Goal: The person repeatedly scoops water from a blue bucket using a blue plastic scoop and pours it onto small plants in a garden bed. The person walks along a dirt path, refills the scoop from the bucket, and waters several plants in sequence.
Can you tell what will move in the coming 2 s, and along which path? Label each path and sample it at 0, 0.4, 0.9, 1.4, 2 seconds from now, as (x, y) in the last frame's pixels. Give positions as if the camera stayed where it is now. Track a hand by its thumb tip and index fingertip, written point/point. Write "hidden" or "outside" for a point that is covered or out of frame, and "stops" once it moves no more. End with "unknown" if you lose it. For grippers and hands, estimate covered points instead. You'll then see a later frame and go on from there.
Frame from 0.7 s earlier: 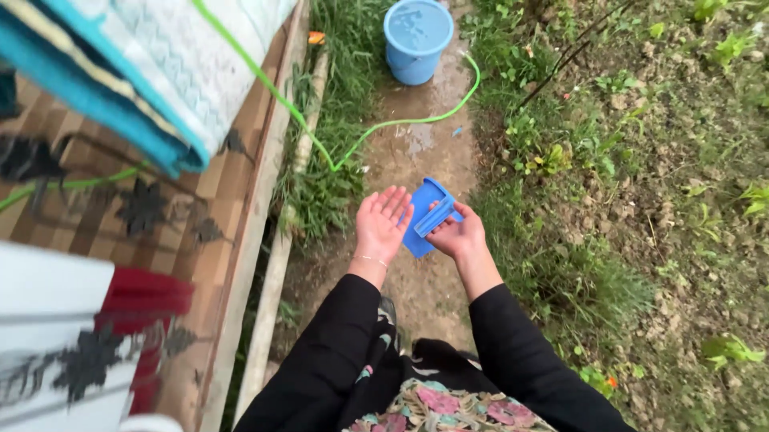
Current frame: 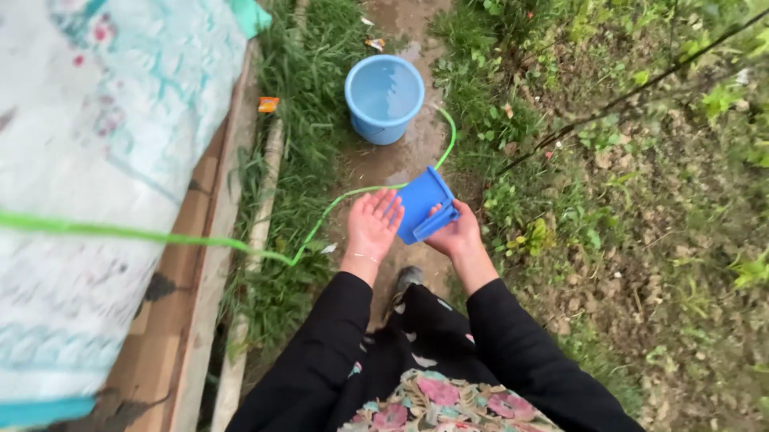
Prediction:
blue plastic scoop: (424, 205) (428, 146) (428, 92) (416, 74) (391, 83)
left hand: (368, 198)/(382, 194) (379, 122)/(391, 121) (381, 58)/(390, 61) (379, 73)/(381, 85) (376, 100)/(377, 112)
right hand: (454, 203)/(443, 207) (451, 135)/(444, 144) (442, 74)/(435, 87) (405, 74)/(418, 81) (394, 106)/(398, 94)

